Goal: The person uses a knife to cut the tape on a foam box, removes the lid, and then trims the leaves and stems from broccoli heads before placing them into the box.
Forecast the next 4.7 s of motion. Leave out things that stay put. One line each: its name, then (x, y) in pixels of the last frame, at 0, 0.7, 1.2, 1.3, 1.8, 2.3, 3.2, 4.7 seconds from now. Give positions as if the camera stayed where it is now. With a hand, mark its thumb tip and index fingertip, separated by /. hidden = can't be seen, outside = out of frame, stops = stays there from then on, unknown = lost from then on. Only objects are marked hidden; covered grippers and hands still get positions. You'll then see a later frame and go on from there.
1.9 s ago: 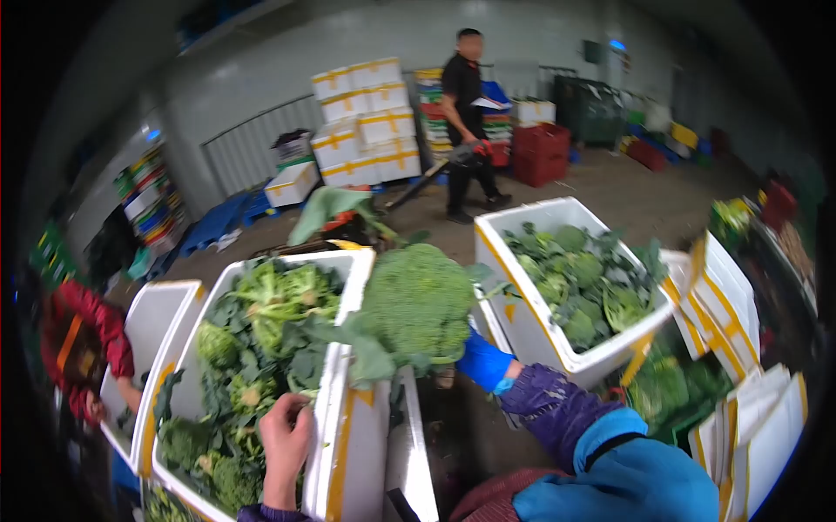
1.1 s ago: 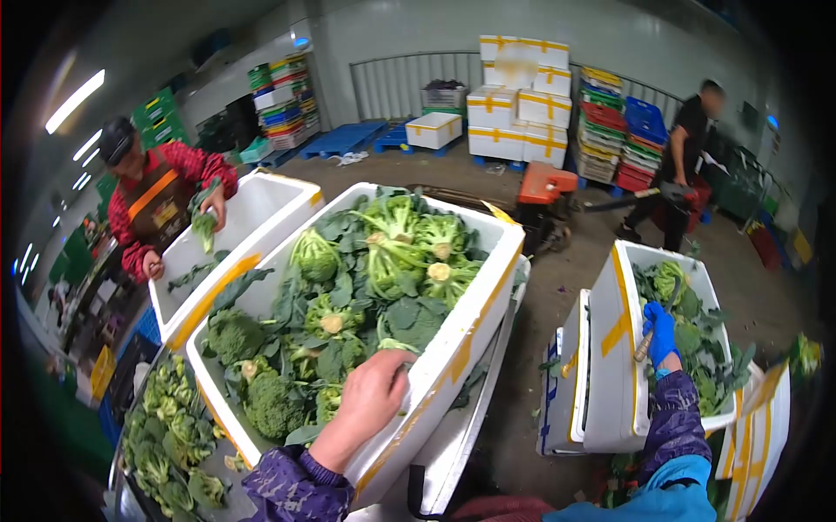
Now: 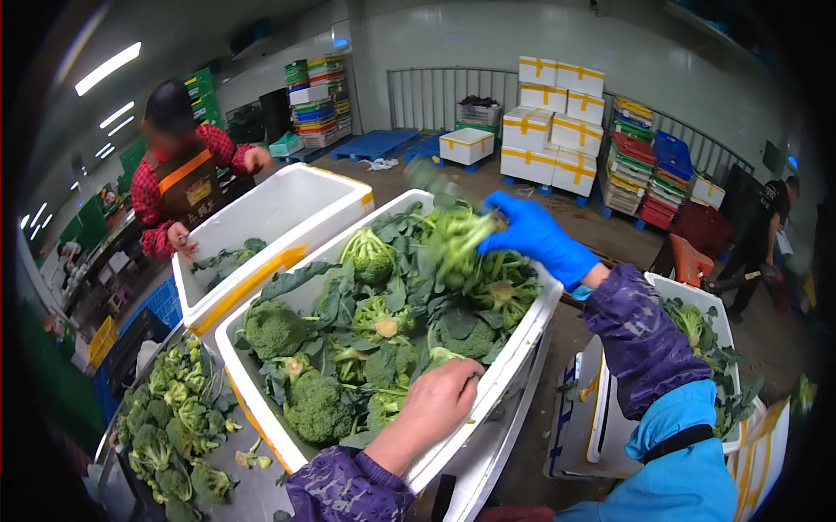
curved knife with wooden handle: hidden (621, 288) (622, 328) (649, 323) (685, 391) (644, 374) (350, 246) hidden
broccoli head: (460, 244) (595, 339) (571, 380) (592, 359) (684, 374) hidden hidden hidden
broccoli head: (274, 329) (274, 329) (274, 329) (274, 329) (274, 329) (274, 329) (307, 268) (625, 355)
left hand: (472, 382)/(477, 372) (461, 364)/(458, 346) (575, 480)/(607, 457) (574, 470)/(604, 449) (498, 416)/(503, 395) (497, 422)/(499, 408) (450, 384)/(433, 355) (429, 362)/(460, 349)
right hand: (485, 250)/(488, 217) (615, 321)/(595, 312) (613, 355)/(588, 350) (642, 341)/(621, 331) (697, 351)/(696, 348) (426, 311)/(416, 300) (311, 260)/(328, 249) (645, 378)/(647, 334)

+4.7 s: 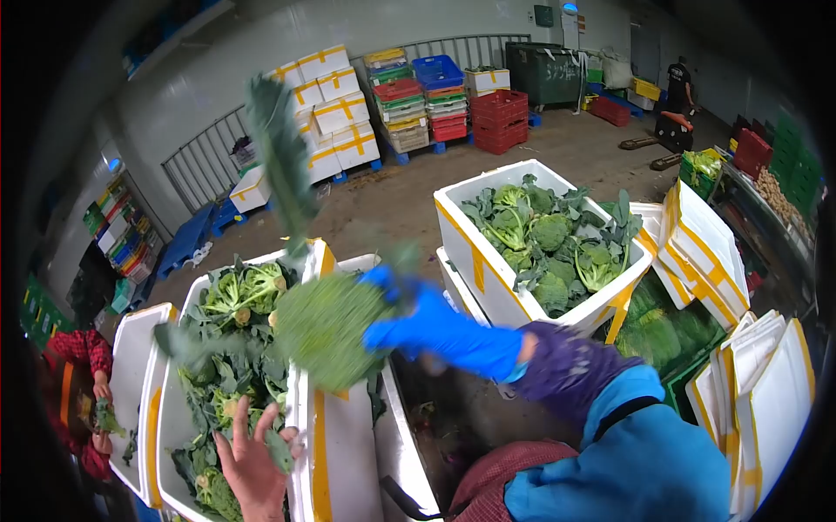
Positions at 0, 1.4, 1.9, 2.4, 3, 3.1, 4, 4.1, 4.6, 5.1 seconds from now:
curved knife with wooden handle: hidden (274, 468) (232, 428) (261, 301) hidden hidden (256, 292) (247, 276) (364, 241) (472, 304)
broccoli head: hidden (282, 475) (215, 439) (275, 362) (449, 149) (492, 143) hidden hidden hidden hidden
broccoli head: (268, 281) (268, 281) (268, 281) (268, 281) (268, 281) (268, 281) (262, 288) (262, 278) (343, 245) (460, 221)
left hand: (212, 429)/(245, 400) (377, 477)/(372, 459) (383, 481)/(378, 452) (382, 484)/(377, 447) (372, 484)/(370, 449) (375, 481)/(371, 446) (368, 483)/(365, 453) (365, 483)/(363, 454) (371, 486)/(368, 451) (373, 483)/(372, 449)
right hand: (367, 336)/(362, 286) (293, 470)/(275, 445) (250, 418)/(211, 409) (302, 359)/(285, 324) (482, 164)/(479, 146) (521, 161)/(525, 139) (274, 296)/(273, 270) (261, 273)/(266, 260) (351, 221)/(345, 243) (445, 219)/(422, 225)

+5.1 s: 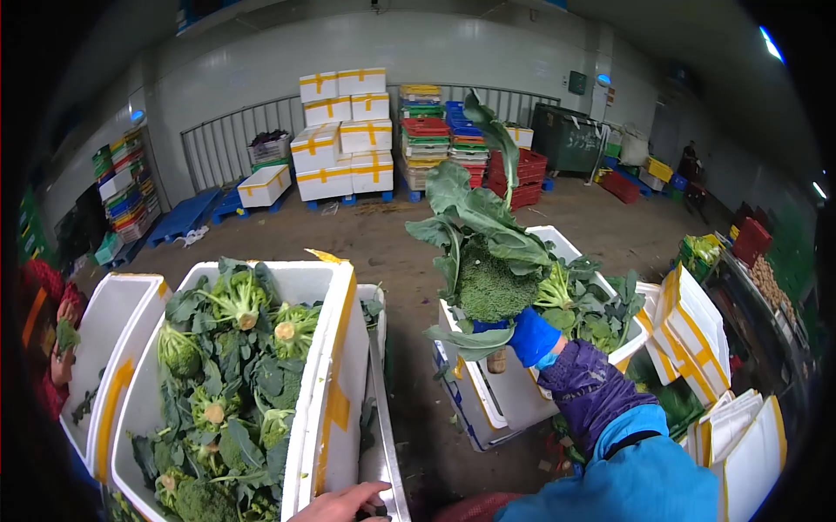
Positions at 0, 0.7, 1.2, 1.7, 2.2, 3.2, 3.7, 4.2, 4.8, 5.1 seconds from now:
curved knife with wooden handle: (496, 358) (544, 316) (600, 350) hidden hidden (434, 344) (320, 441) outside outside outside
broccoli head: (496, 277) (559, 232) (570, 336) hidden hidden hidden hidden hidden hidden hidden
broccoli head: (295, 331) (295, 331) (295, 331) (295, 331) (265, 323) (394, 375) outside hidden hidden outside
left hand: outside/(388, 489) outside/(390, 487) (389, 517)/(385, 486) outside/(384, 488) outside/(377, 486) (357, 488)/(351, 459) outside unknown
right hand: (486, 272)/(462, 273) (568, 245)/(550, 243) (595, 306)/(593, 311) (329, 323)/(321, 306) (272, 322)/(255, 297) (422, 348)/(402, 351) (336, 491)/(317, 488) unknown

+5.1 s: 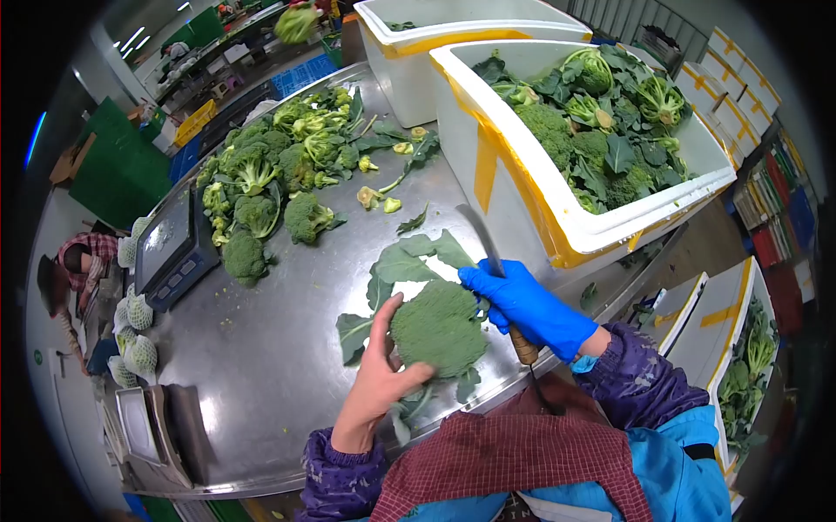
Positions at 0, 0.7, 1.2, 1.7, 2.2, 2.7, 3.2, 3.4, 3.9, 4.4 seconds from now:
curved knife with wooden handle: (496, 268) (529, 343) (455, 344) (454, 346) (467, 350) (456, 314) (494, 381) (523, 419) (764, 328) (740, 380)
broccoli head: (438, 329) (418, 346) (445, 364) (421, 344) (416, 350) (405, 361) (463, 374) (415, 386) (259, 253) (259, 253)
left hand: (434, 365)/(401, 300) (426, 339)/(394, 311) (437, 357)/(427, 331) (432, 358)/(400, 307) (431, 369)/(397, 302) (389, 369)/(385, 311) (455, 404)/(440, 334) (416, 405)/(395, 350) (274, 331)/(284, 326) (326, 293)/(333, 281)
right hand: (462, 270)/(471, 293) (516, 327)/(518, 305) (486, 335)/(473, 309) (475, 360)/(473, 338) (508, 336)/(491, 321) (457, 346)/(447, 306) (513, 395)/(519, 386) (554, 423)/(554, 411) (569, 441)/(572, 366) (587, 455)/(591, 406)

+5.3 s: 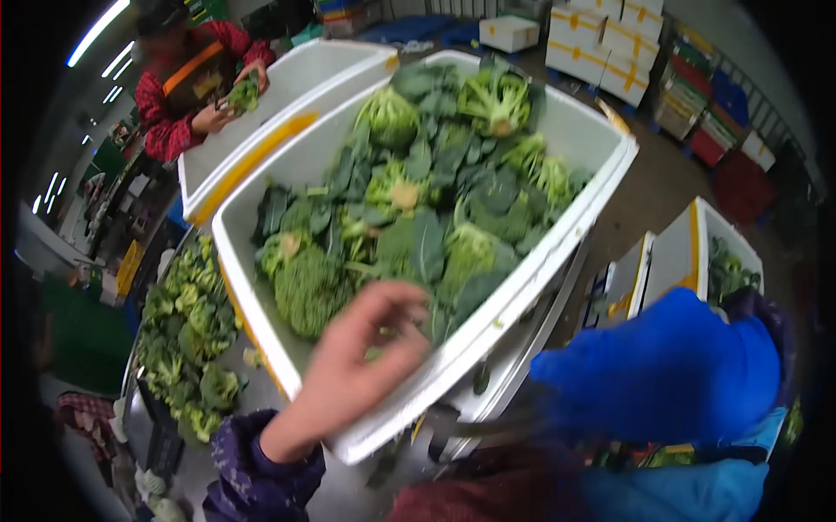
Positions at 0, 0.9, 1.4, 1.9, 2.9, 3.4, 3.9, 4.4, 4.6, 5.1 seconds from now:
curved knife with wooden handle: (503, 428) (578, 65) (621, 232) (614, 392) hidden hidden hidden (613, 333) (615, 331) (623, 365)
broccoli head: (495, 99) (518, 82) (630, 198) (623, 286) (610, 349) (592, 409) (584, 404) (592, 392) (582, 384) (570, 389)
left hand: (411, 336)/(412, 293) (468, 266)/(466, 241) (469, 270)/(471, 239) (474, 273)/(480, 241) (596, 434)/(601, 380) (578, 455)/(568, 375) (580, 447)/(561, 378) (574, 425)/(564, 375) (559, 413)/(552, 373) (536, 401)/(540, 381)
right hand: (577, 409)/(559, 387) (557, 56)/(559, 77) (660, 190)/(631, 174) (647, 283)/(624, 259) (633, 343)/(609, 322) (616, 385)/(603, 363) (611, 375)/(576, 363) (608, 365)/(581, 347) (603, 361)/(573, 348) (613, 363)/(588, 357)

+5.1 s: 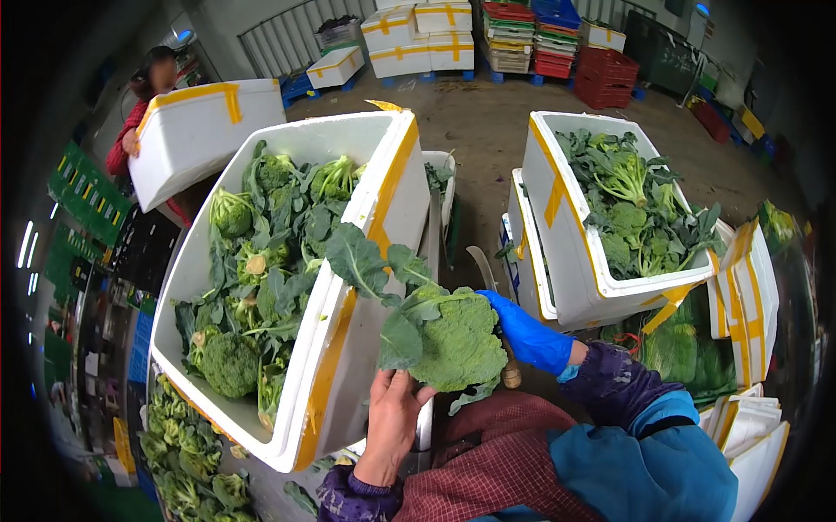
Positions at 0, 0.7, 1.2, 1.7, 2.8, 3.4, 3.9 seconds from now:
curved knife with wooden handle: (494, 294) (467, 281) (460, 357) (445, 341) (441, 414) (434, 414) (360, 451)
broccoli head: (451, 339) (438, 354) (430, 405) (416, 443) (399, 443) (383, 465) (339, 502)
left hand: (403, 363)/(408, 346) (445, 383)/(380, 332) (422, 416)/(401, 372) (411, 459)/(389, 413) (414, 470)/(360, 423) (399, 487)/(343, 450) (317, 521)/(326, 491)
right hand: (479, 297)/(456, 305) (468, 304)/(472, 319) (463, 363)/(463, 357) (451, 349)/(456, 341) (470, 393)/(460, 387) (454, 398)/(452, 393) (381, 473)/(352, 444)

